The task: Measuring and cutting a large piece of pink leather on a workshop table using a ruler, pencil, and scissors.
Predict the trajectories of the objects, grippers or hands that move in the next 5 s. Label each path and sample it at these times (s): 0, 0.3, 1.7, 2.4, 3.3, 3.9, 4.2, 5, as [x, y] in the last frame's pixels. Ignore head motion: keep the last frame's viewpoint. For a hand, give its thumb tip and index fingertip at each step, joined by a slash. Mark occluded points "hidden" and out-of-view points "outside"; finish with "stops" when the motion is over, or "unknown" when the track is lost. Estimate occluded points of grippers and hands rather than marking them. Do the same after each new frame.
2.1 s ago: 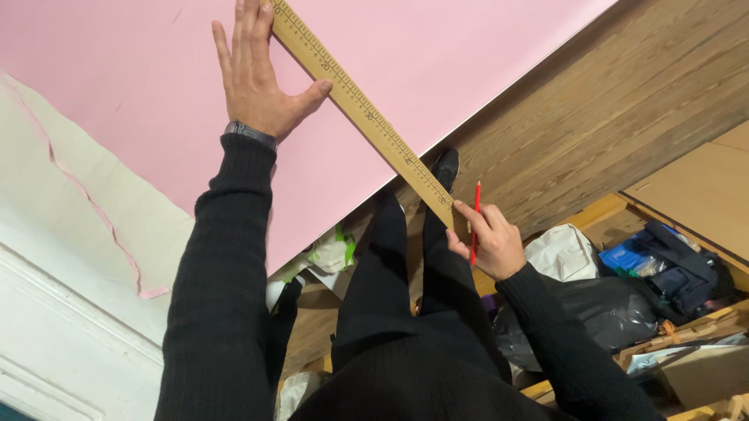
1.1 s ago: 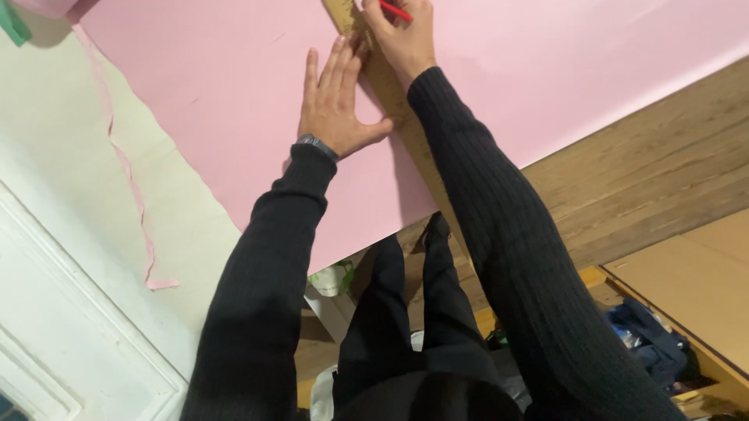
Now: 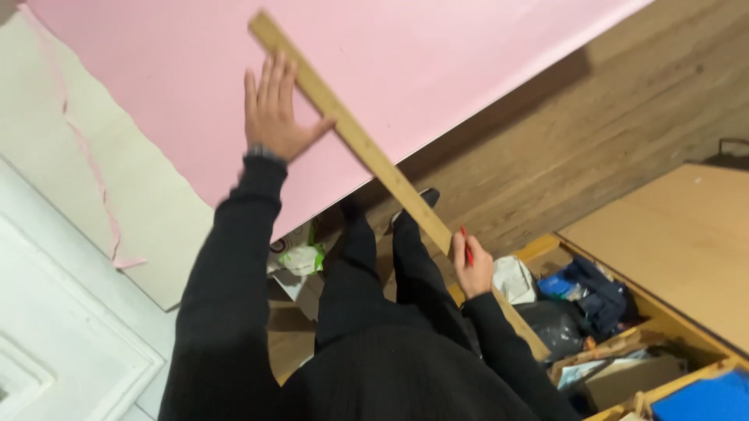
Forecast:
long wooden ruler: [404, 193] [469, 242] outside outside outside outside outside outside
red pencil: [467, 246] [546, 260] outside outside outside outside outside outside
left hand: [334, 120]/[288, 61] [342, 203]/[298, 177] [500, 105]/[458, 94] [503, 105]/[461, 99] [507, 96]/[470, 88] [496, 100]/[458, 97] [491, 103]/[454, 100] [490, 105]/[454, 98]
right hand: [455, 236]/[461, 240] [523, 272]/[534, 255] outside outside outside outside outside outside

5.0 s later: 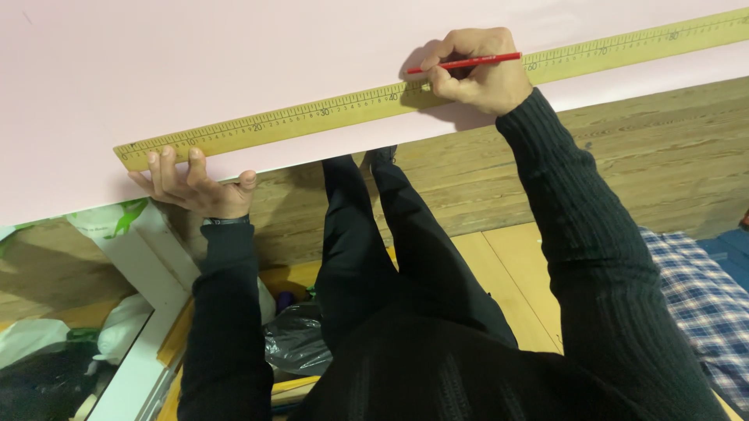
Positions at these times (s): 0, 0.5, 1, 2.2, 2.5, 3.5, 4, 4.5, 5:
long wooden ruler: [445, 91] [445, 90] [451, 85] outside outside outside outside outside [537, 125]
red pencil: [465, 63] [466, 65] [467, 72] outside outside outside outside outside [545, 151]
left hand: [251, 171]/[197, 150] [252, 167]/[199, 150] [250, 177]/[195, 151] [196, 86]/[116, 35] [201, 82]/[124, 31] [204, 81]/[135, 33] [207, 81]/[136, 34] [206, 72]/[135, 31] outside
right hand: [432, 66]/[431, 65] [433, 67]/[434, 65] [447, 82]/[437, 63] outside outside outside outside outside [511, 157]/[544, 133]

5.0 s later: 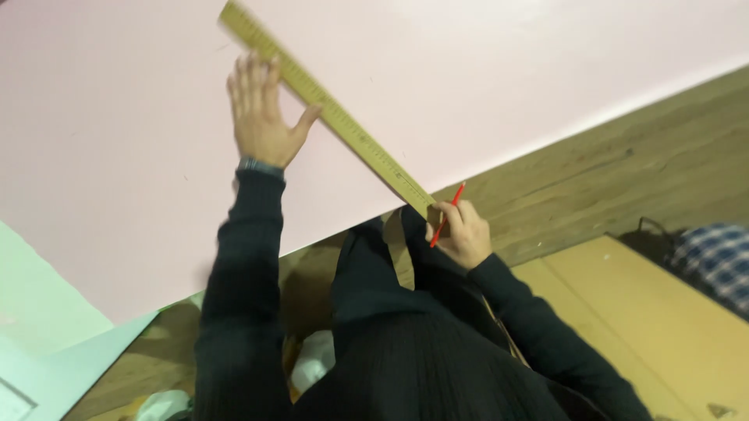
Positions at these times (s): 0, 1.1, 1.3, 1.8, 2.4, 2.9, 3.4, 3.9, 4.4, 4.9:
long wooden ruler: [424, 205] [471, 206] [471, 207] [472, 208] [471, 206] [468, 209] [432, 156] [464, 200] [458, 206] [569, 220]
red pencil: [447, 215] [486, 222] [485, 223] [487, 221] [487, 221] [514, 114] outside [482, 154] [505, 254] [635, 212]
left hand: [315, 105]/[263, 59] [389, 89]/[373, 22] [388, 89]/[372, 22] [388, 87]/[368, 20] [389, 89]/[368, 20] [382, 90]/[368, 19] [391, 86]/[367, 17] [399, 85]/[370, 19] [398, 97]/[368, 32] [371, 200]/[335, 163]
right hand: [426, 226]/[437, 205] [466, 227]/[478, 207] [463, 228]/[476, 207] [466, 228]/[479, 207] [466, 226]/[478, 205] [524, 106]/[506, 98] outside [469, 149]/[463, 147] [477, 256]/[493, 237] [587, 237]/[611, 219]

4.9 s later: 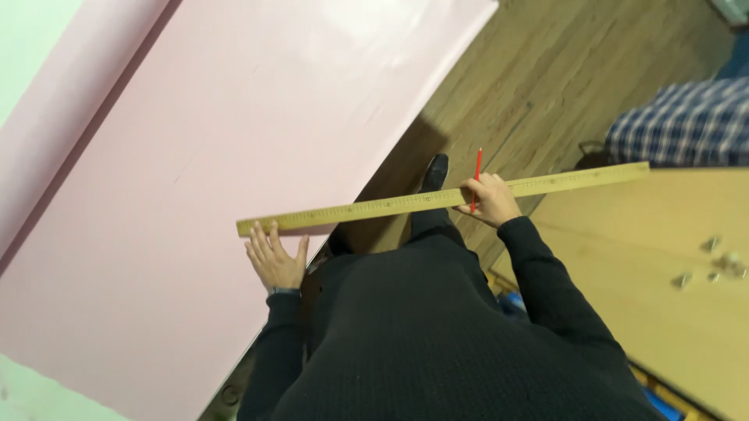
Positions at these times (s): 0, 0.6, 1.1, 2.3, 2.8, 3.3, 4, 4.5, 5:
long wooden ruler: [439, 200] [480, 205] [514, 158] [339, 124] [330, 146] [330, 149] [333, 136] [332, 126] [337, 124]
red pencil: [476, 179] [516, 178] [580, 136] [367, 58] [392, 55] [394, 56] [366, 67] [360, 68] [343, 72]
black-handled scissors: hidden [408, 95] [399, 61] hidden hidden hidden hidden hidden hidden
left hand: [305, 238]/[270, 222] [363, 180]/[338, 161] [386, 64]/[386, 54] [273, 245]/[246, 260] stops
right hand: [458, 207]/[465, 189] [500, 209]/[504, 190] [547, 167]/[554, 145] [384, 93]/[370, 83] [392, 81]/[379, 69] [395, 81]/[382, 74] [380, 95]/[362, 90] [367, 100]/[353, 90] [340, 60]/[331, 62]

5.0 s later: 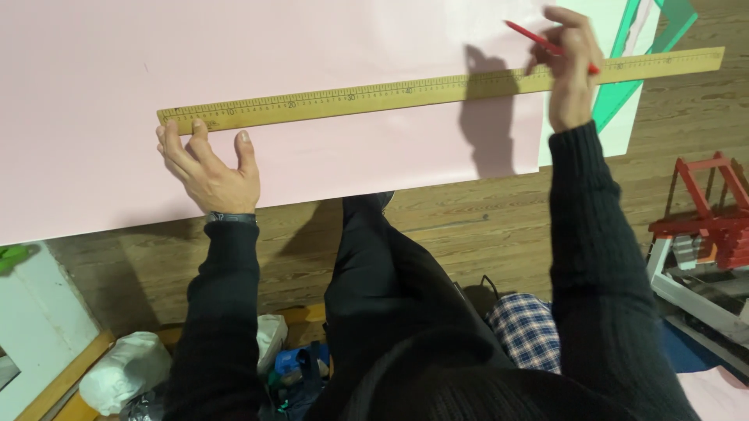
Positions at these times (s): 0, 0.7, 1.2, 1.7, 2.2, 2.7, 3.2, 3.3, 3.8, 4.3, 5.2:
long wooden ruler: [461, 87] [458, 87] [459, 86] [460, 86] [449, 80] [453, 13] [455, 14] [454, 13] [449, 12] [466, 12] [466, 16]
red pencil: [550, 47] [465, 69] [464, 66] [468, 63] [482, 82] [488, 19] [492, 23] [490, 23] [488, 27] outside outside
left hand: [240, 133]/[199, 123] [239, 133]/[201, 123] [238, 134]/[199, 122] [241, 131]/[200, 121] [253, 136]/[192, 121] [252, 77]/[170, 47] [249, 72]/[172, 45] [250, 71]/[173, 44] [250, 70]/[180, 45] stops
right hand: [574, 33]/[548, 19] [442, 72]/[439, 69] [440, 74]/[440, 73] [444, 65]/[441, 65] [476, 91]/[454, 70] [474, 29]/[466, 15] [481, 32]/[470, 18] [479, 33]/[468, 17] [480, 32]/[460, 9] outside outside

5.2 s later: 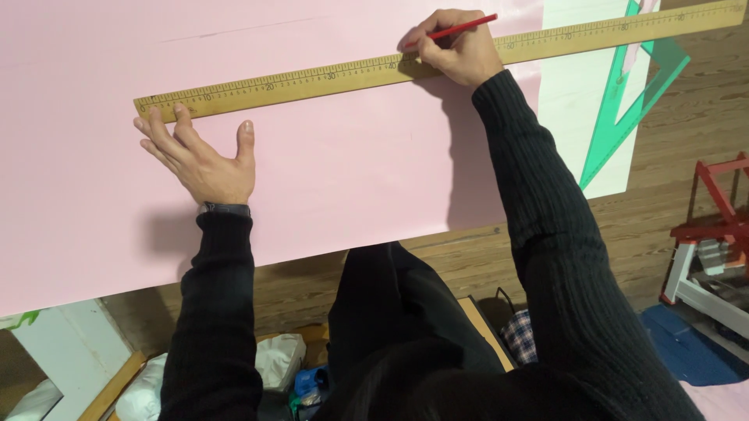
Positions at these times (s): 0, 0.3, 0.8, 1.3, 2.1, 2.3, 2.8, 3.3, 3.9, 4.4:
long wooden ruler: [449, 60] [453, 55] [478, 106] [418, 275] [424, 278] [423, 276] [423, 275] [422, 275] [413, 247] [410, 244]
red pencil: [449, 32] [483, 35] [498, 111] [435, 309] [427, 299] [427, 298] [428, 298] [428, 298] [443, 74] [420, 82]
left hand: [245, 126]/[178, 108] [246, 124]/[179, 106] [243, 124]/[168, 107] [360, 144]/[330, 65] [395, 130]/[386, 43] [395, 131]/[386, 42] [393, 131]/[385, 42] [387, 130]/[381, 43] stops
right hand: [424, 41]/[416, 41] [469, 12]/[455, 9] [485, 114]/[474, 92] [417, 301]/[430, 290] [408, 289]/[423, 278] [408, 288]/[423, 277] [409, 287]/[422, 276] [408, 289]/[423, 276] [439, 66]/[435, 53] [413, 71]/[408, 68]

